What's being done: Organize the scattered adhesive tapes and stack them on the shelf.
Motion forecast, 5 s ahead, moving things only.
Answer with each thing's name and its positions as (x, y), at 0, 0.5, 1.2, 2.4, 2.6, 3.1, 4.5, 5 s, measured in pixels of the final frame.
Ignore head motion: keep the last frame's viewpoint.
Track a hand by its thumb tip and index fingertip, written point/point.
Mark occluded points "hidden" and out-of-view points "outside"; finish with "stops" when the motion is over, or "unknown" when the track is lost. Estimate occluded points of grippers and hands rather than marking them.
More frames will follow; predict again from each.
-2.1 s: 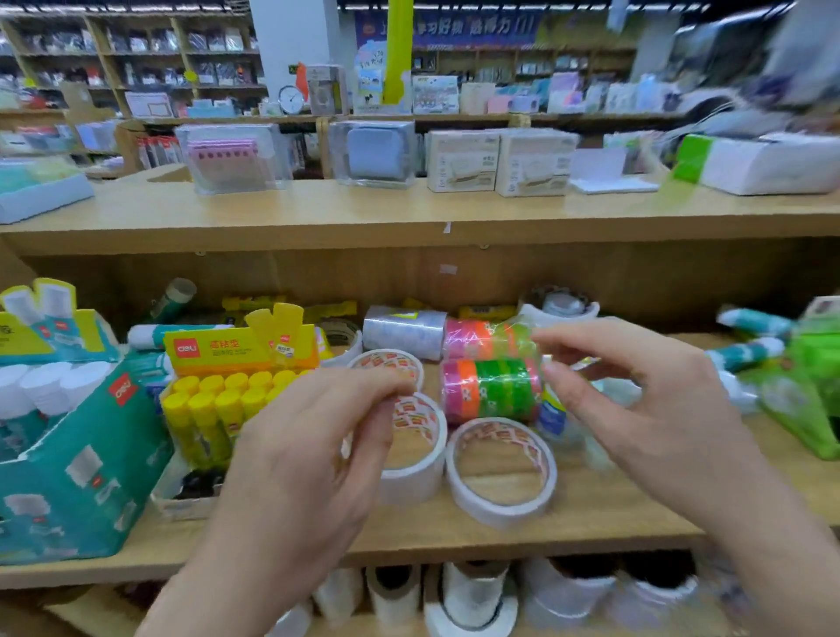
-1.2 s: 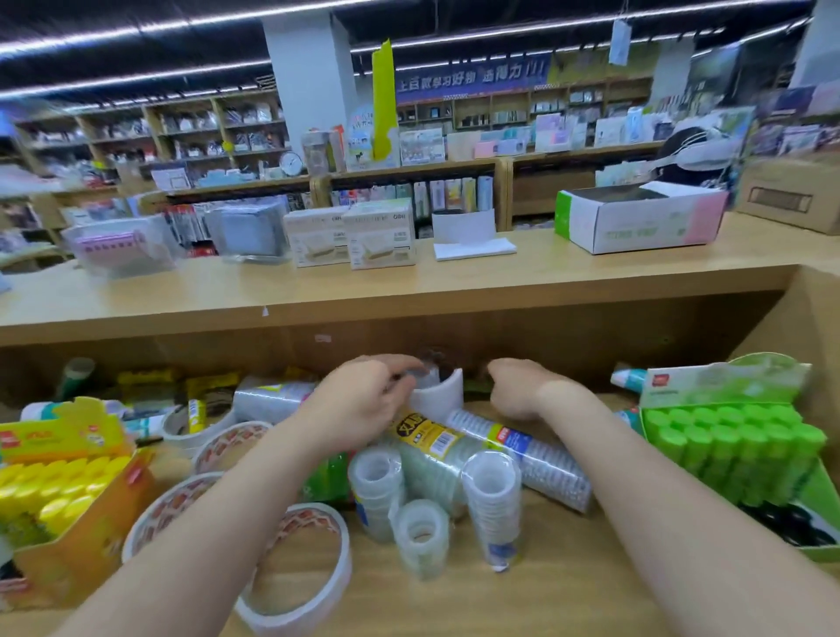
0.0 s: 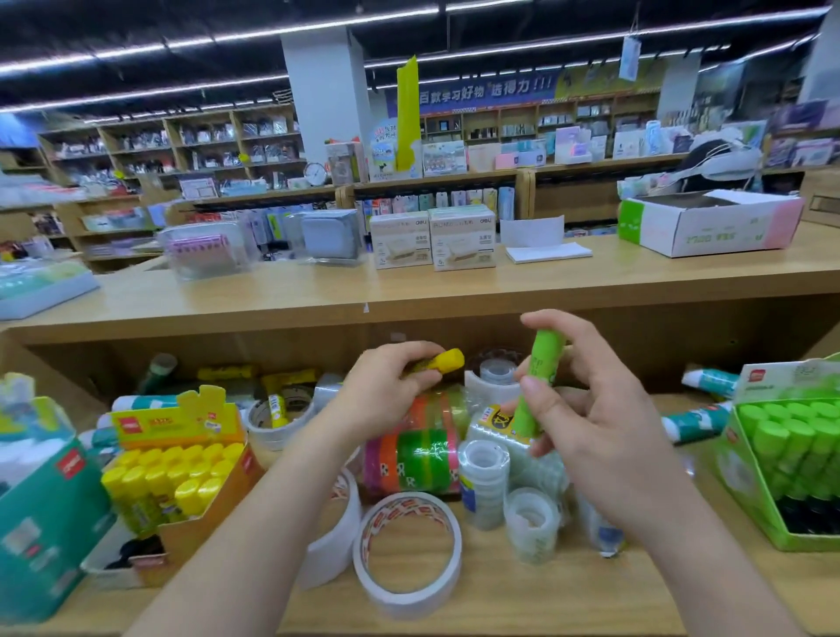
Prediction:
green glue stick: (537, 384) (517, 397) (698, 481) outside outside hidden hidden outside
yellow glue stick: (437, 364) (454, 389) (587, 525) (781, 509) (791, 514) (794, 468) (796, 345) (787, 413)
large teal and white glue stick: (696, 423) (696, 423) hidden hidden hidden hidden outside outside
green display box of glue sticks: (787, 453) (787, 453) (787, 453) (794, 450) (798, 449) (820, 461) outside outside
left hand: (437, 369)/(448, 349) (447, 411)/(460, 374) (637, 565)/(593, 463) (803, 514)/(794, 477) (804, 517)/(797, 474) (821, 474)/(813, 449) outside (810, 416)/(774, 428)
right hand: (520, 379)/(517, 323) (478, 381)/(498, 330) (674, 470)/(697, 394) outside outside (838, 437)/(832, 354) outside outside

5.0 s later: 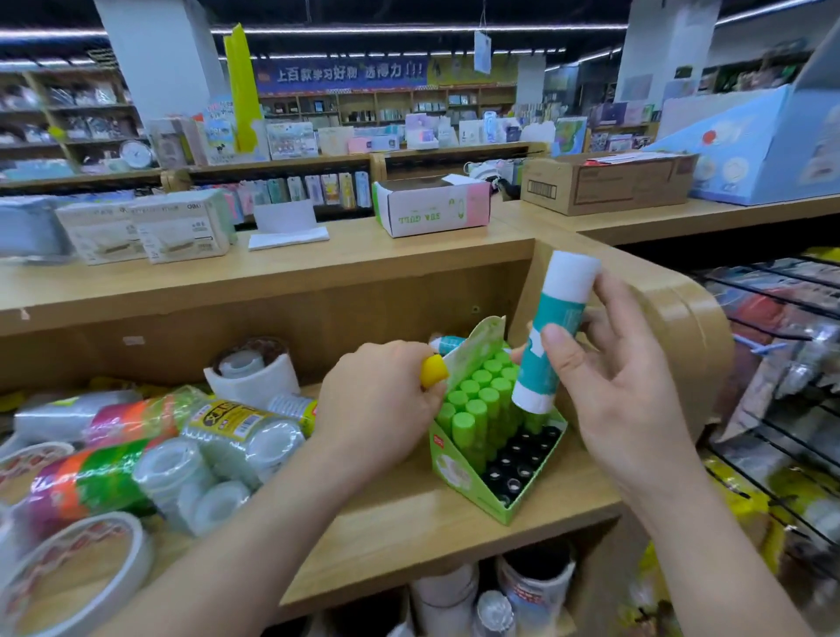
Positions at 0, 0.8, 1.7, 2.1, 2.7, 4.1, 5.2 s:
yellow glue stick: (432, 372) outside hidden outside outside hidden outside
large teal and white glue stick: (554, 332) (41, 526) outside outside outside hidden outside
green display box of glue sticks: (493, 423) (465, 426) stops
left hand: (446, 372)/(416, 387) outside outside outside outside outside outside
right hand: (547, 331)/(566, 261) outside/(47, 447) outside outside outside outside outside

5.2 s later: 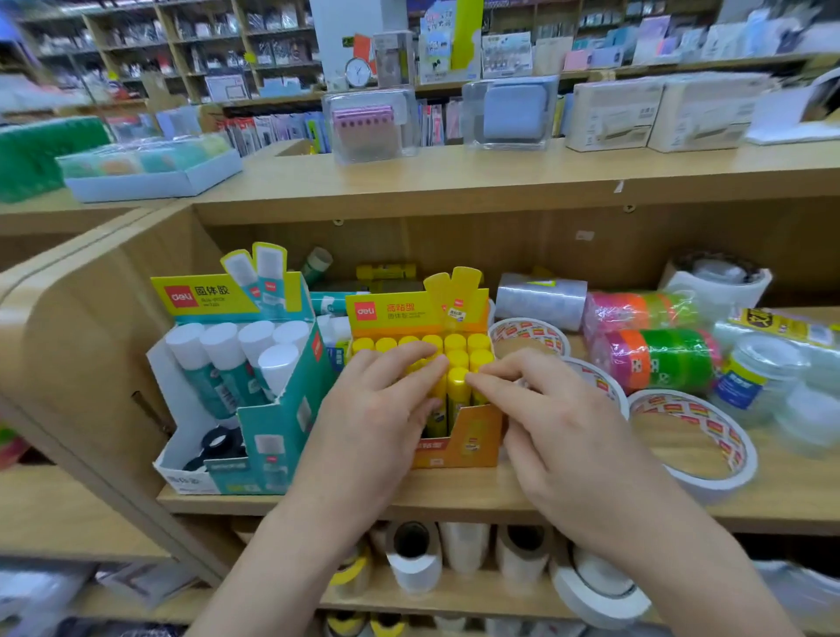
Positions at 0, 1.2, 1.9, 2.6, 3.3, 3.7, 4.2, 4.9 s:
left hand: (427, 398)/(437, 358) (611, 387)/(632, 366) outside outside outside outside outside outside
right hand: (511, 422)/(467, 380) outside/(819, 322) outside outside outside outside outside outside

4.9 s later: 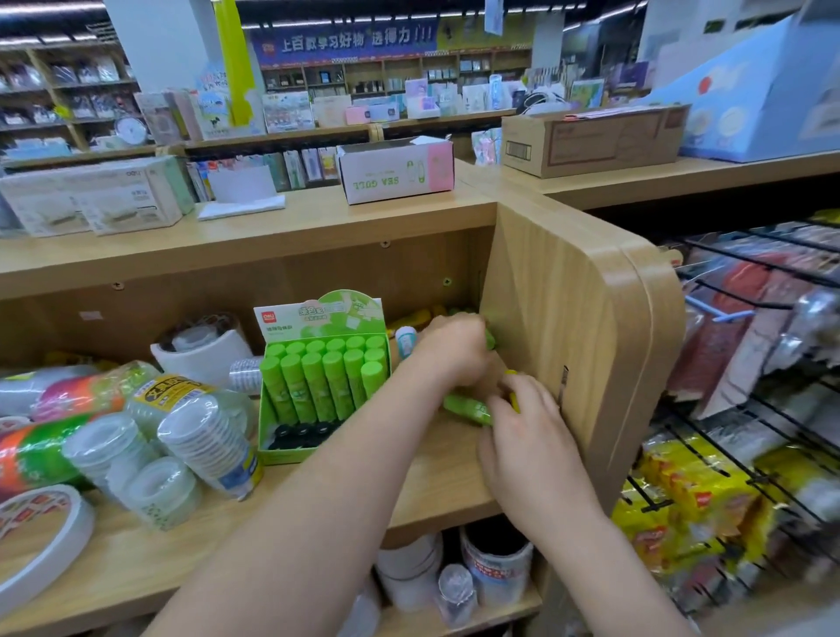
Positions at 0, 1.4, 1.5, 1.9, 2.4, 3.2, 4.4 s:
green glue stick: (487, 339) (383, 371) (356, 390) (289, 439) (307, 427) (358, 402) (359, 406)
green glue stick: hidden (416, 382) (388, 401) (303, 478) (303, 466) (344, 431) (311, 427)
green glue stick: (467, 408) (492, 405) (490, 406) (427, 401) (425, 413) (452, 389) (420, 382)
yellow glue stick: (513, 394) (507, 404) (465, 383) (393, 412) (396, 414) (424, 392) (389, 403)
left hand: (478, 345)/(481, 324) (402, 378)/(403, 362) (372, 399)/(363, 376) (300, 440)/(300, 423) (289, 417)/(305, 410) (370, 390)/(347, 363) (327, 405)/(303, 393)
right hand: (495, 444)/(491, 421) (472, 417)/(486, 376) (462, 400)/(462, 394) (387, 426)/(380, 406) (403, 428)/(388, 418) (413, 404)/(400, 385) (372, 397)/(374, 377)

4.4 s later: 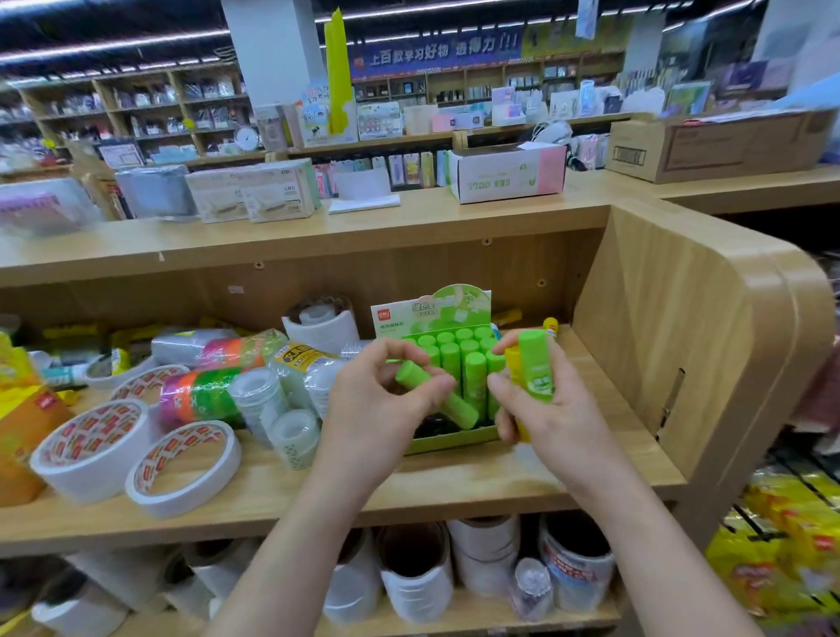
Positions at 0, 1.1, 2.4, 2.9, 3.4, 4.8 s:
green display box of glue sticks: (437, 368) (437, 368) (437, 368) (426, 366) (422, 367) (454, 357)
green glue stick: (437, 394) (452, 388) (463, 371) stops
green glue stick: (537, 366) (562, 374) (532, 345) (427, 369) (422, 391) (445, 368)
yellow glue stick: (516, 378) (564, 430) (565, 383) (472, 359) (456, 382) (549, 350)
left hand: (447, 378)/(429, 364) (461, 375)/(455, 344) (419, 402)/(432, 377) (413, 479)/(420, 448) (407, 483)/(419, 455) (409, 476)/(427, 451)
right hand: (487, 376)/(493, 357) (545, 356)/(529, 370) (530, 335)/(529, 319) (426, 361)/(435, 338) (424, 385)/(425, 363) (539, 353)/(545, 353)

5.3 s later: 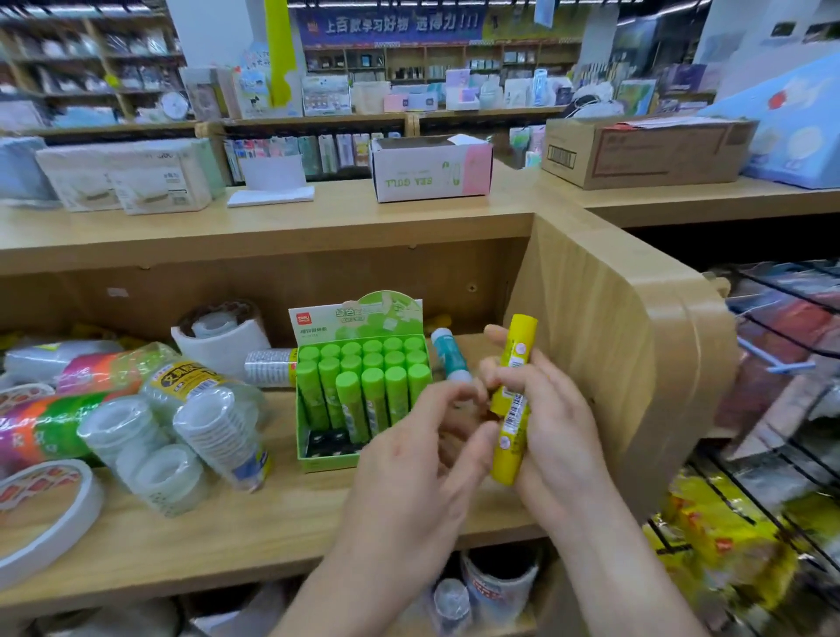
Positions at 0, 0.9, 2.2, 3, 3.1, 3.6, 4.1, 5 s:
yellow glue stick: (511, 437) (459, 385) (406, 432) (303, 494) (227, 515) outside outside outside
yellow glue stick: (516, 357) (409, 363) (339, 412) (198, 593) (122, 630) outside outside outside
yellow glue stick: hidden hidden (470, 426) (363, 465) (287, 486) outside outside outside
left hand: (509, 426)/(494, 393) (457, 346)/(459, 371) (405, 399)/(403, 390) (309, 553)/(298, 508) (258, 571)/(253, 535) outside outside outside
right hand: (485, 370)/(477, 336) (453, 357)/(440, 340) (452, 403)/(431, 384) (308, 472)/(302, 456) (208, 497)/(216, 494) outside outside outside

